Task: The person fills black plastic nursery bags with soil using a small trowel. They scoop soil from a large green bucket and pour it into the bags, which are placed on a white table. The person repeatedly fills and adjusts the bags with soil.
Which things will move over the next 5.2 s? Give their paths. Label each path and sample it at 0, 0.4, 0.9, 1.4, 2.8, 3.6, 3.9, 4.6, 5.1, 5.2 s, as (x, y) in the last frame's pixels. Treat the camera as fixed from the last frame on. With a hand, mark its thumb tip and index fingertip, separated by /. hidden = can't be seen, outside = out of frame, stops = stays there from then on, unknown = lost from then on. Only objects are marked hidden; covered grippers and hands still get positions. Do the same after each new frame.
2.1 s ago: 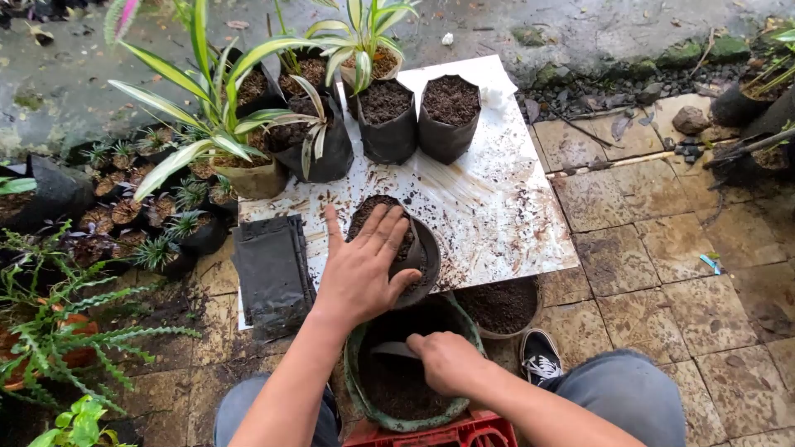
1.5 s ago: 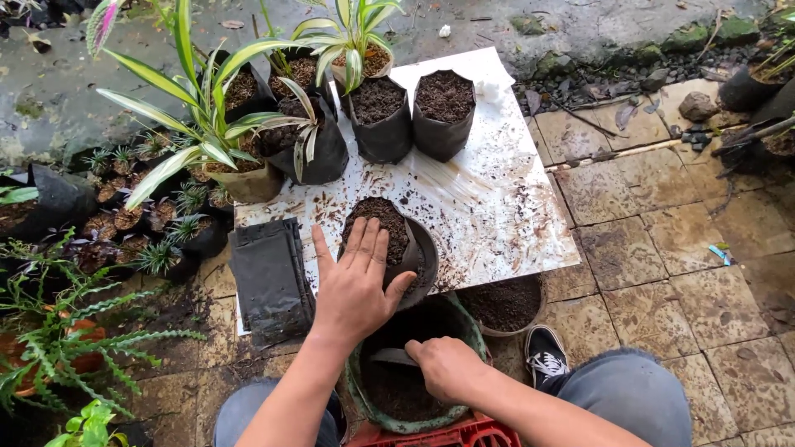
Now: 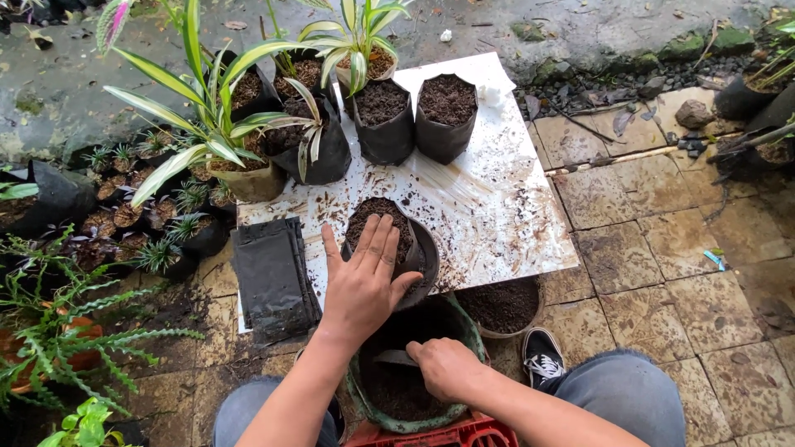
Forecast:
soil-filled black nursery bag: (379, 232) (379, 232) (379, 232) (379, 232) (435, 152) (421, 175) stops
black plastic nursery bag: (273, 276) (273, 276) (273, 276) (273, 276) (273, 276) (273, 276) (273, 276) (278, 259) (284, 271) (267, 266)
round dark scooping dish: (397, 360) (401, 349) (396, 347) (407, 333) hidden hidden hidden (417, 331) (417, 331) hidden
left hand: (421, 275)/(395, 225) (422, 276)/(388, 226) (394, 249)/(392, 227) (345, 234)/(348, 208) (442, 190)/(400, 156) (359, 294)/(380, 299) (332, 336)/(393, 330) (260, 242)/(242, 249) (259, 257)/(260, 256) (273, 276)/(277, 280)
right hand: (430, 366)/(425, 359) (422, 356)/(425, 350) (412, 358)/(412, 354) (412, 348)/(432, 334) (450, 184)/(453, 146) (378, 324)/(360, 310) (404, 372)/(411, 326) (440, 368)/(435, 337) (437, 360)/(434, 337) (433, 351)/(422, 332)

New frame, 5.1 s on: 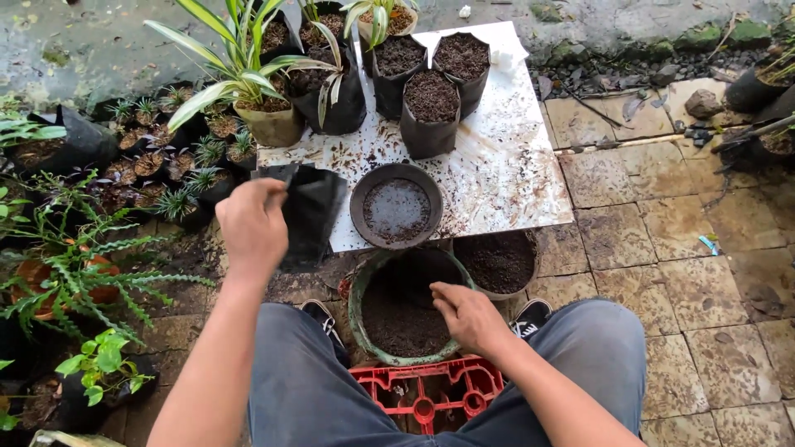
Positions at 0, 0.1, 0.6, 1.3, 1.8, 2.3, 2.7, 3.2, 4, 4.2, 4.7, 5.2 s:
black plastic nursery bag: (302, 211) (290, 197) (408, 316) (426, 286) (421, 301) (421, 298) (420, 312) (423, 312) (420, 300) (418, 301) (420, 304) (423, 281)
left hand: (282, 191)/(283, 190) (296, 203)/(299, 206) (394, 299)/(404, 291) (353, 266)/(376, 283) (371, 287)/(371, 291) (366, 287)/(367, 291) (367, 288)/(369, 292) (368, 288)/(370, 293) (373, 291)/(380, 289) (372, 285)/(377, 286) (376, 283)/(383, 287) (366, 231)/(409, 246)
right hand: (435, 303)/(433, 285) (432, 288)/(423, 271) (422, 291)/(411, 293) (434, 304)/(428, 303) (396, 305)/(385, 309) (398, 323)/(387, 306) (410, 325)/(401, 310) (416, 328)/(409, 315) (415, 322)/(414, 312) (414, 317)/(413, 308) (413, 317)/(415, 310) (417, 295)/(423, 292)

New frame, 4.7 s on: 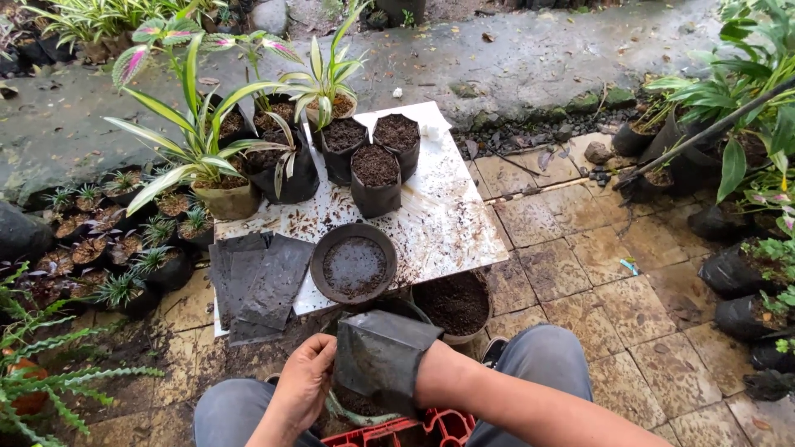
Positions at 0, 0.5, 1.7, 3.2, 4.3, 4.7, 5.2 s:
black plastic nursery bag: (380, 358) (380, 333) (358, 318) (326, 291) stops
round dark scooping dish: hidden hidden hidden (380, 345) (381, 384) (379, 384) (384, 356)
left hand: (336, 343)/(342, 346) (321, 292)/(364, 301) (333, 298)/(357, 294) (277, 281)/(307, 279) (278, 282)/(312, 275) stops
right hand: (374, 369)/(376, 362) (375, 347)/(381, 343) (381, 333)/(388, 330) (396, 349)/(397, 343) (405, 386)/(394, 381) (405, 389)/(396, 385) (407, 360)/(398, 348)

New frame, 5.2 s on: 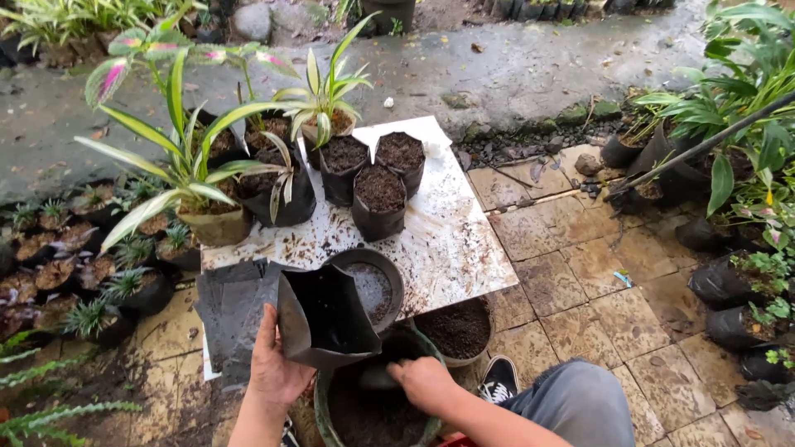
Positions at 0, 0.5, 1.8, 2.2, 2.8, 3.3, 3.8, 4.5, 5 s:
black plastic nursery bag: (324, 317) (324, 312) (317, 302) (333, 297) (334, 302) (355, 283) (362, 291) (358, 286) (370, 275)
round dark scooping dish: (380, 376) (388, 393) (439, 353) (453, 299) (402, 269) (384, 249) (364, 238) (372, 246) (455, 235)
left hand: (269, 309)/(305, 300) (266, 307)/(303, 297) (255, 303)/(294, 296) (268, 295)/(307, 291) (284, 294)/(323, 286) (296, 281)/(340, 271) (332, 262)/(325, 263) (359, 267)/(357, 286) (339, 272)/(343, 288)
right hand: (404, 379)/(395, 366) (397, 407)/(395, 402) (462, 352)/(458, 344) (466, 295)/(481, 290) (431, 266)/(429, 256) (418, 241)/(413, 230) (393, 237)/(395, 235) (398, 242)/(398, 230) (488, 231)/(493, 230)

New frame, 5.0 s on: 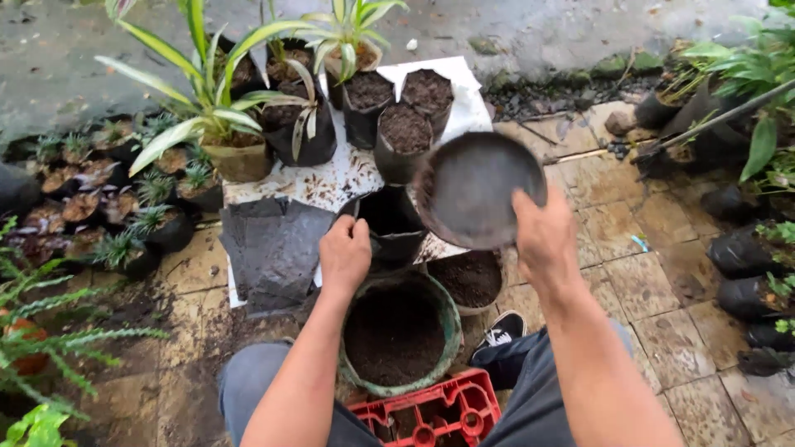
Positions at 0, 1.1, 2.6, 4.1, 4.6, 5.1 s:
black plastic nursery bag: (389, 227) (381, 233) (373, 233) (369, 228) stops
round dark scooping dish: (479, 191) (476, 228) (478, 238) (393, 334) (373, 334) (376, 334)
left hand: (358, 222)/(361, 238) (354, 236)/(352, 254) (348, 230)/(344, 253) (328, 325)/(318, 330) (329, 335)/(322, 335) (325, 332)/(326, 326)
right hand: (516, 187)/(520, 187) (425, 223)/(435, 220) (396, 211)/(406, 222) (432, 337)/(429, 337) (383, 347)/(373, 328) (385, 352)/(369, 338)

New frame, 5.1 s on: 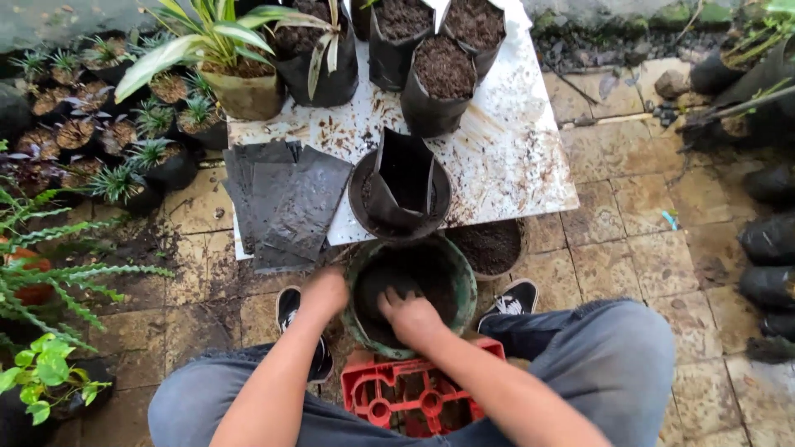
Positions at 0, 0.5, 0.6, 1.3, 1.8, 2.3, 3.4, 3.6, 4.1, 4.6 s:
black plastic nursery bag: (400, 181) (400, 181) (400, 181) (400, 181) (400, 181) (400, 181) (387, 200) (381, 204) stops
round dark scooping dish: (391, 293) (394, 304) (397, 312) (398, 303) (435, 295) (467, 288) (482, 141) (464, 148) (429, 153) (423, 145)
left hand: (337, 286)/(339, 279) (337, 286)/(333, 282) (337, 287)/(333, 284) (336, 294)/(332, 288) (349, 289)/(340, 288) (369, 268)/(364, 273) (386, 151)/(369, 141) (378, 139)/(375, 141) stops
right hand: (399, 313)/(384, 296) (408, 319)/(393, 309) (425, 314)/(413, 311) (414, 317)/(410, 317) (456, 293)/(450, 277) (486, 280)/(487, 271) (504, 129)/(504, 116) (500, 135)/(491, 120) (466, 143)/(457, 128) (462, 157)/(456, 120)

